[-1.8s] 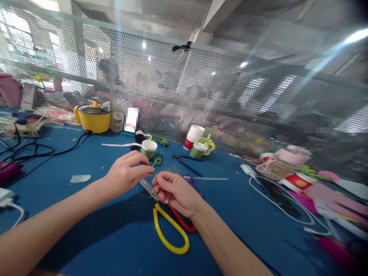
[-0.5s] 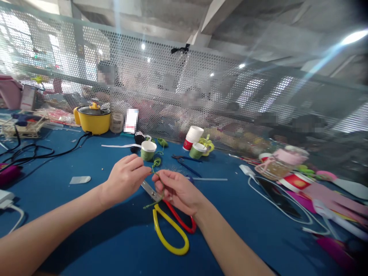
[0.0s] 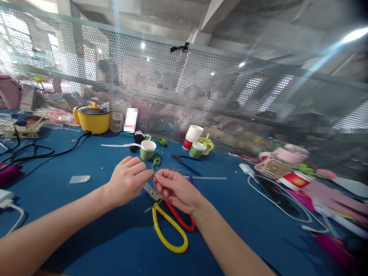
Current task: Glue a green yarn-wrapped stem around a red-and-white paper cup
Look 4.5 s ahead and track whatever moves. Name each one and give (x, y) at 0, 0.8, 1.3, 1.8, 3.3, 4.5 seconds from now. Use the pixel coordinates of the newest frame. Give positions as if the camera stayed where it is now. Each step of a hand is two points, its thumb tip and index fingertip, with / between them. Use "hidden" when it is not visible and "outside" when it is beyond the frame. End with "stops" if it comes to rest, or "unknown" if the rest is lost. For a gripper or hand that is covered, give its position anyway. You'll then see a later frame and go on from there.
green yarn-wrapped stem: (154, 175) (155, 178) (157, 182) (155, 175) (155, 166) (151, 166)
left hand: (151, 175)/(152, 175) (152, 172)/(152, 183) (152, 177)/(153, 187) (151, 173)/(148, 179) (150, 168)/(146, 173) (146, 173)/(143, 177)
right hand: (155, 175)/(157, 182) (159, 173)/(162, 182) (162, 173)/(162, 184) (159, 176)/(160, 183) (162, 171)/(160, 175) (158, 179)/(157, 175)

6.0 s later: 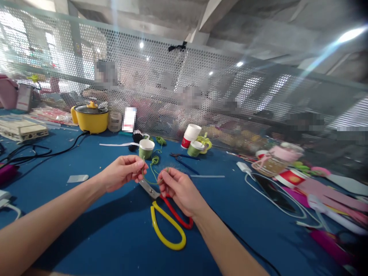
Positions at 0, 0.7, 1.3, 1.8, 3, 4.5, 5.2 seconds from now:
green yarn-wrapped stem: (153, 183) (156, 181) (157, 175) (157, 184) (157, 180) (152, 181) (154, 174)
left hand: (146, 162)/(144, 168) (150, 171)/(151, 175) (146, 165)/(146, 169) (147, 167)/(145, 171) (148, 169)/(147, 174) (146, 166)/(146, 167) (145, 163)/(145, 167)
right hand: (162, 171)/(160, 177) (164, 170)/(161, 180) (171, 168)/(165, 172) (169, 171)/(167, 176) (166, 167)/(166, 173) (158, 172)/(156, 181) (163, 169)/(159, 173)

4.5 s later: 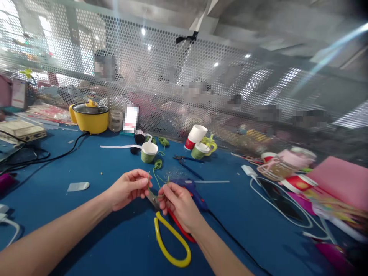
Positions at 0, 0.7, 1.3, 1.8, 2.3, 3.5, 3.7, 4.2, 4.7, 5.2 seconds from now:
green yarn-wrapped stem: (155, 196) (158, 189) (158, 197) (160, 200) (158, 194) (154, 196) (154, 196) (141, 170) (140, 167) (138, 167)
blue hot glue gun: (193, 191) (193, 191) (193, 191) (193, 191) (193, 191) (193, 191) (193, 191) (193, 191) (186, 185) (187, 187)
left hand: (149, 180)/(149, 179) (149, 177)/(148, 181) (148, 179)/(146, 185) (157, 194)/(154, 197) (152, 184)/(149, 188) (152, 182)/(152, 186) (152, 181)/(151, 185) (143, 169)/(147, 170) (144, 165)/(147, 169) (140, 170)/(143, 169)
right hand: (162, 185)/(160, 194) (168, 184)/(163, 187) (170, 186)/(166, 189) (170, 185)/(168, 190) (168, 185)/(165, 186) (166, 190)/(166, 192) (166, 193)/(165, 194) (180, 174)/(177, 173) (191, 190)/(193, 197) (194, 198)/(194, 196)

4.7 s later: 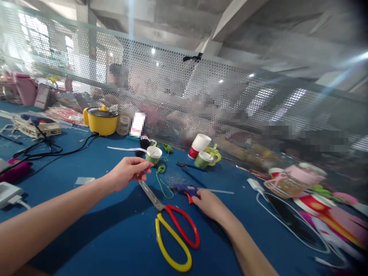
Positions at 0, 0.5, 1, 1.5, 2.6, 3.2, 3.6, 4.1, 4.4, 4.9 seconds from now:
green yarn-wrapped stem: (146, 165) (144, 166) (150, 178) (153, 180) (155, 183) stops
blue hot glue gun: (189, 191) (190, 193) (201, 180) (194, 187) (198, 198) (199, 198) stops
left hand: (150, 163)/(152, 168) (146, 168)/(148, 169) (150, 179)/(153, 183) (153, 184)/(156, 187) stops
right hand: (194, 196)/(196, 204) (197, 204)/(196, 203) (204, 191)/(201, 189) (185, 199)/(180, 196) (185, 204)/(182, 198) (194, 208)/(180, 200) (190, 209)/(179, 201) (187, 208)/(182, 203) (190, 209)/(182, 204) (193, 208)/(182, 202)

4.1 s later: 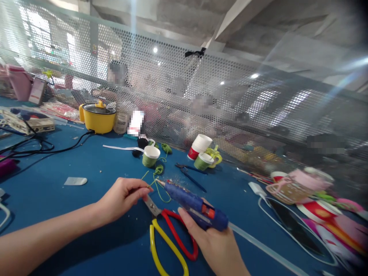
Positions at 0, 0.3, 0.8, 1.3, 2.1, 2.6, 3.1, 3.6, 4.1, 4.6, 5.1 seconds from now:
green yarn-wrapped stem: (151, 185) (151, 185) (151, 185) (151, 184) (150, 183) (150, 183) (149, 182) (146, 178) (148, 184) (140, 182) (139, 185)
blue hot glue gun: (198, 207) (199, 208) (200, 207) (199, 208) (201, 206) (197, 211) (201, 207) (202, 203) (199, 202) (202, 201) (198, 207)
left hand: (149, 190)/(152, 194) (149, 189)/(152, 193) (149, 189)/(152, 193) (150, 187)/(153, 193) (152, 185)/(154, 194) (152, 185)/(153, 194) (152, 183)/(153, 192) (149, 179)/(151, 188) (152, 184)/(153, 194) (142, 172)/(145, 179) (139, 174)/(143, 177)
right hand: (184, 215)/(179, 209) (188, 217)/(179, 209) (191, 215)/(179, 207) (186, 214)/(179, 209) (188, 214)/(180, 207) (189, 215)/(179, 209) (191, 214)/(181, 207) (184, 206)/(186, 227) (180, 203)/(184, 224) (184, 203)/(181, 219) (188, 221)/(171, 210)

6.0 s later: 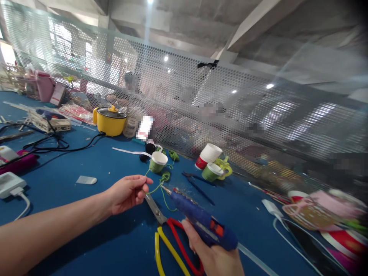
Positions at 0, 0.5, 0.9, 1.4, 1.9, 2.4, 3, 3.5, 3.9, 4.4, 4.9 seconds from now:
right hand: (195, 236)/(176, 222) (196, 234)/(177, 220) (194, 233)/(176, 221) (194, 232)/(177, 219) (197, 233)/(180, 219) (197, 232)/(177, 219) (188, 229)/(182, 223) (194, 229)/(180, 220) (189, 228)/(179, 223) (194, 230)/(180, 221) (191, 227)/(182, 228)

